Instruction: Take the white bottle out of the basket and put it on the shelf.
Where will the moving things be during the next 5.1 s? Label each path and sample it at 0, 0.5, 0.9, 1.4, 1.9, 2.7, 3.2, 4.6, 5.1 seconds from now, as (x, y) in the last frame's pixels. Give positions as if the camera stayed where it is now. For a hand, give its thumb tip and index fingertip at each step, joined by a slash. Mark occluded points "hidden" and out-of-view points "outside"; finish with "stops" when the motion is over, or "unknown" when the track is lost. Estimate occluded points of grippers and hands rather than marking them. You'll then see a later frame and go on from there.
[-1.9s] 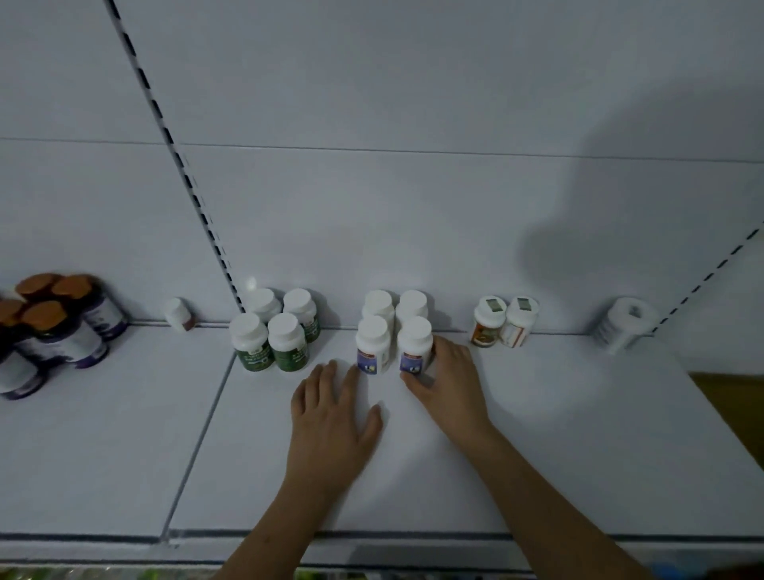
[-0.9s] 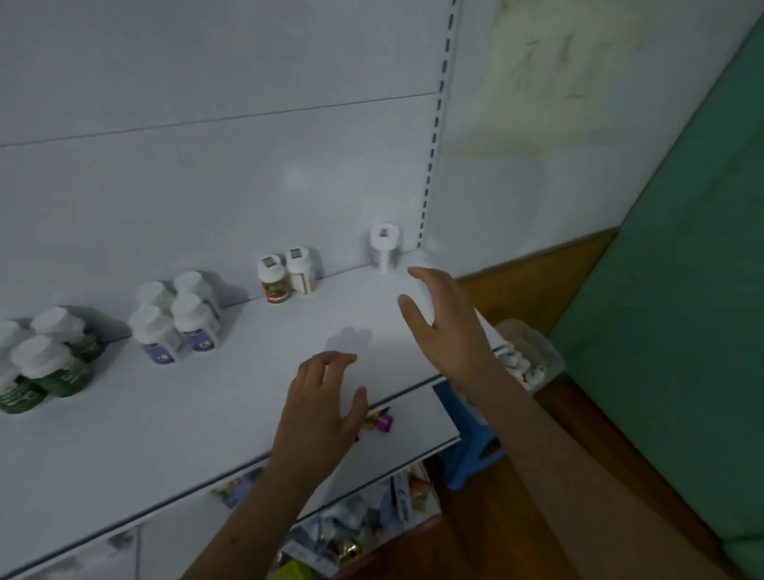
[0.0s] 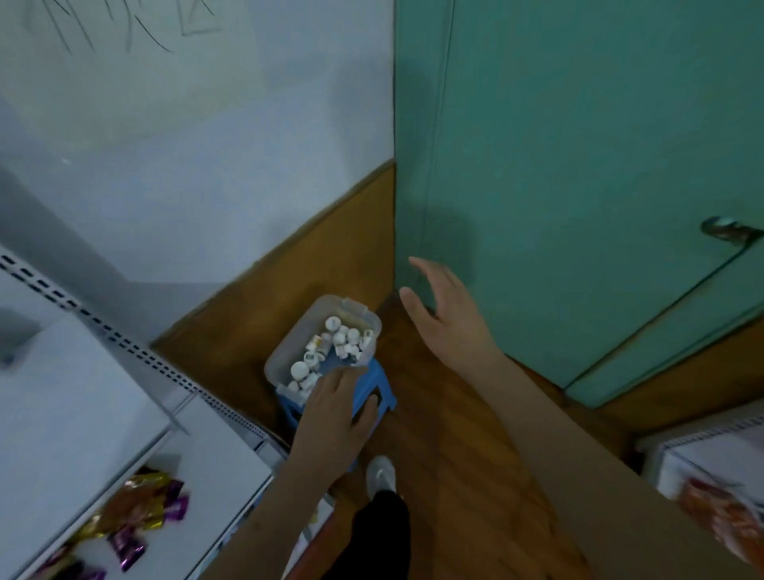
white bottle with blue label: hidden hidden hidden (315, 377) (325, 380) (249, 323) (55, 364) outside outside
wide white jar with gold label: hidden hidden (304, 316) (304, 316) (313, 338) (264, 243) (118, 248) (16, 317) (12, 316)
left hand: (374, 394)/(366, 369) (295, 324)/(288, 318) (313, 355)/(301, 358) (314, 381)/(316, 393) (319, 373)/(321, 388) (270, 321)/(256, 333) (109, 361)/(49, 374) (37, 428)/outside (49, 449)/outside
right hand: (402, 286)/(412, 256) (321, 230)/(322, 214) (315, 296)/(312, 288) (329, 342)/(318, 337) (335, 357)/(322, 349) (275, 283)/(263, 270) (128, 279)/(110, 250) (57, 339)/(52, 312) outside

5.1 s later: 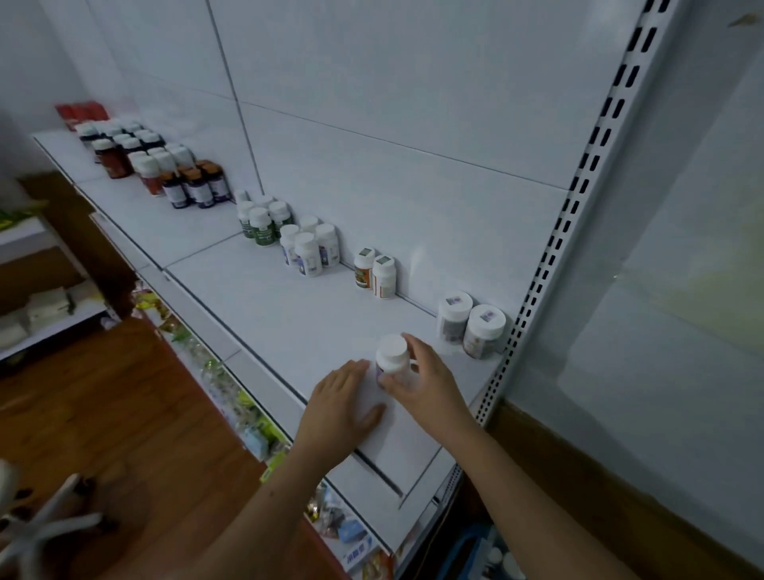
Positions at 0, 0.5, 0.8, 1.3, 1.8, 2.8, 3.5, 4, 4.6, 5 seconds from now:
white bottle with blue label: (393, 361) (350, 315) (297, 283) (280, 269) (281, 262) (279, 255) stops
left hand: (385, 399)/(372, 362) (305, 377)/(299, 340) (235, 321)/(240, 300) (227, 278)/(236, 269) (229, 279)/(237, 269) (323, 372)/(346, 357) outside outside outside/(511, 556) (529, 579)/(516, 552)
right hand: (380, 375)/(399, 338) (334, 330)/(349, 299) (275, 291)/(291, 266) (255, 274)/(276, 254) (264, 263)/(268, 245) (364, 332)/(395, 314) outside outside outside outside

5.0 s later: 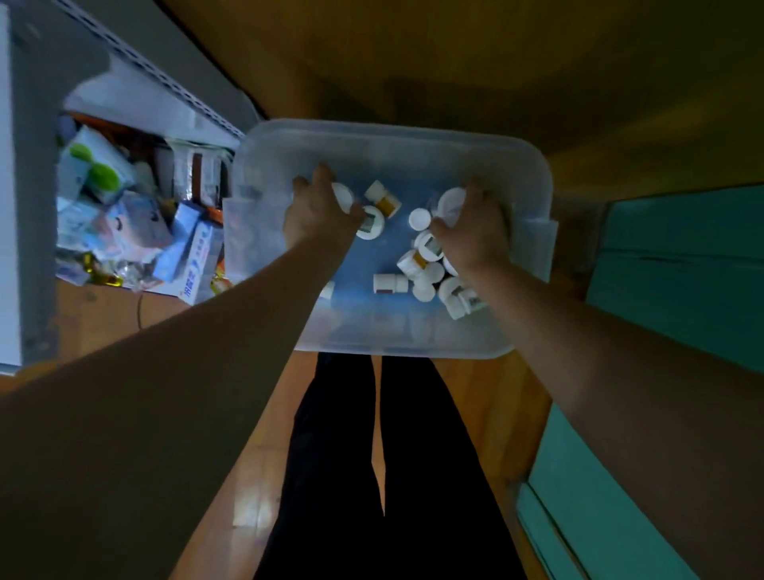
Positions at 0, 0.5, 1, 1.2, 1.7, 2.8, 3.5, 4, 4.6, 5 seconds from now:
wide white jar with plain lid: (339, 199) (295, 204) hidden hidden hidden hidden hidden hidden hidden hidden
wide white jar with gold label: (452, 206) (516, 154) hidden hidden hidden hidden hidden hidden hidden hidden
left hand: (362, 205)/(334, 179) (310, 220)/(281, 178) unknown
right hand: (434, 215)/(472, 178) (503, 201)/(548, 109) unknown

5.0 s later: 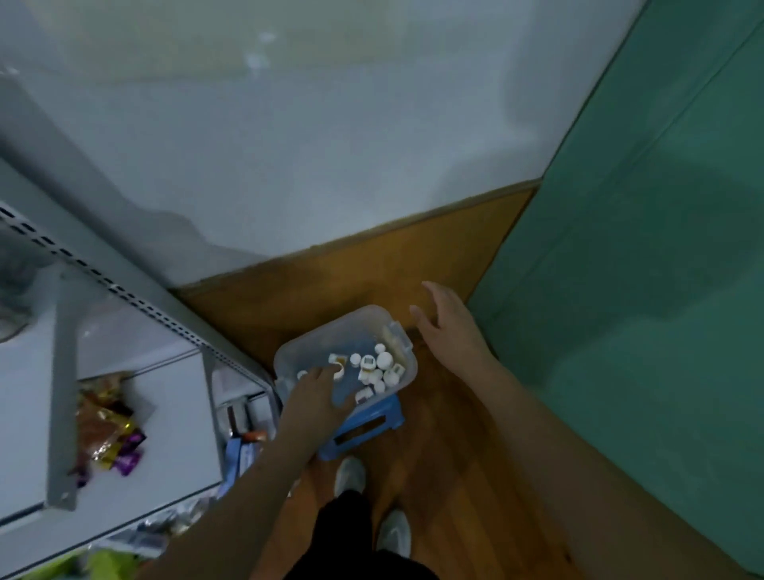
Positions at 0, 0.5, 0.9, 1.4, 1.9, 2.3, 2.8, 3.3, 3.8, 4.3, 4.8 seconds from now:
white bottle with orange and green label: (337, 371) (337, 371) (337, 371) (336, 371) (308, 347) (301, 318) (138, 404) outside outside outside outside
white bottle with orange label: (368, 362) (368, 362) (368, 362) (361, 366) (354, 303) (339, 241) (182, 264) outside outside outside outside
left hand: (355, 392)/(341, 368) (326, 383)/(310, 372) (334, 381)/(318, 370) (344, 375)/(333, 364) (320, 351)/(303, 343) (298, 313)/(288, 304) (81, 393)/(136, 363) unknown
right hand: (412, 304)/(425, 281) (386, 343)/(384, 324) (371, 357)/(361, 342) (358, 374)/(356, 362) (353, 309)/(353, 296) (339, 245)/(331, 238) (156, 226)/(144, 262) outside outside outside outside

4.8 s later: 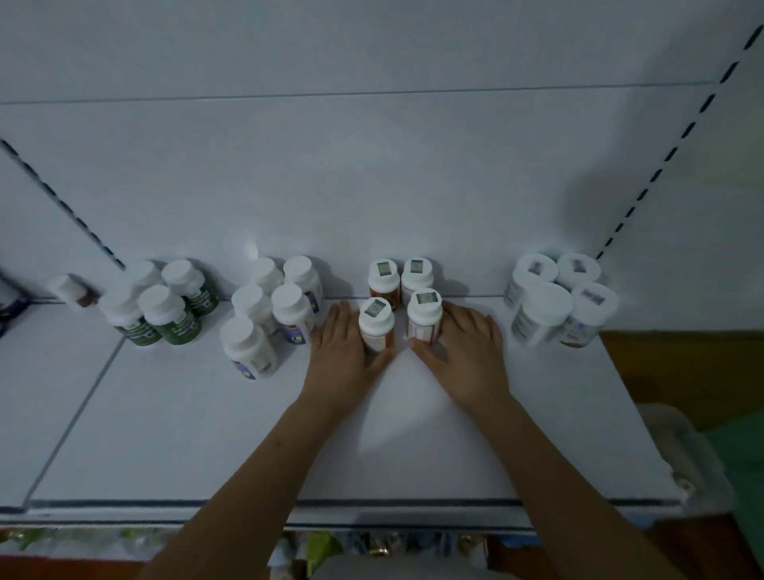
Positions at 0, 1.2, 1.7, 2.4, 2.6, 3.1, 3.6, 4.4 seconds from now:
white bottle with orange and green label: (376, 323) (387, 309) stops
white bottle with blue label: (658, 468) (658, 468) (658, 468) (658, 468) (658, 468) (658, 468) (658, 468) (648, 450)
white bottle with orange label: (675, 489) (675, 489) (675, 489) (675, 489) (675, 489) (675, 489) (675, 489) (666, 471)
left hand: (395, 342)/(359, 302) (406, 413)/(374, 371) outside/(597, 531) outside outside (749, 493)/(711, 476) (645, 467)/(636, 449) (655, 459)/(653, 442)
right hand: (414, 339)/(437, 314) (454, 336)/(464, 300) (745, 536)/(730, 430) outside outside outside (670, 484)/(670, 479) (668, 471)/(673, 469)

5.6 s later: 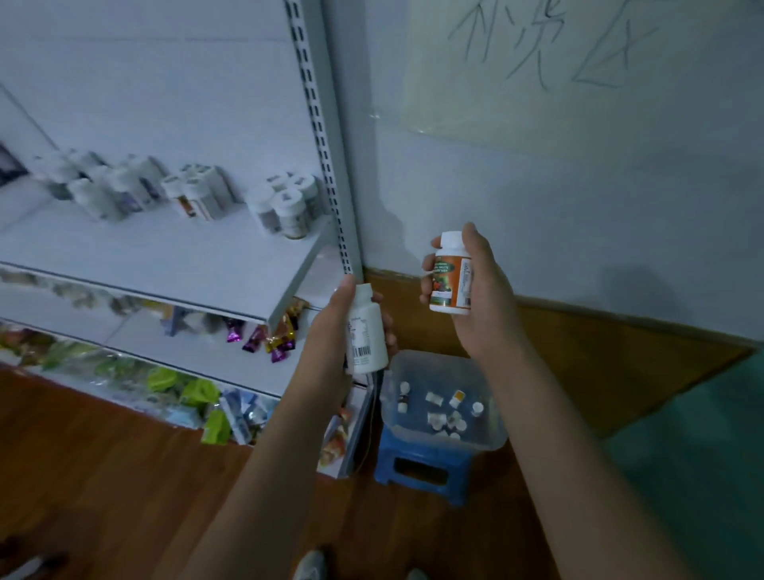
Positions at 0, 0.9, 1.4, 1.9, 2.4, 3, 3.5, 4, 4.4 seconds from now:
white bottle with blue label: (364, 329) outside (47, 242) (82, 221) (100, 214) (113, 206) (113, 200) (113, 200) hidden
white bottle with orange label: (451, 274) (15, 234) (131, 217) (155, 218) (170, 211) (173, 210) (163, 208) (163, 208) hidden
left hand: (357, 276)/(384, 303) outside (48, 237)/(54, 231) (93, 236)/(75, 193) (98, 224)/(100, 194) (109, 221)/(109, 186) (82, 219)/(86, 188) (141, 330)/(174, 299) (282, 431)/(320, 408)
right hand: (459, 228)/(431, 246) outside (115, 205)/(141, 187) (143, 229)/(164, 209) (164, 226)/(178, 219) (171, 228)/(181, 231) (133, 222)/(166, 213) (163, 265)/(221, 255) (340, 384)/(410, 375)

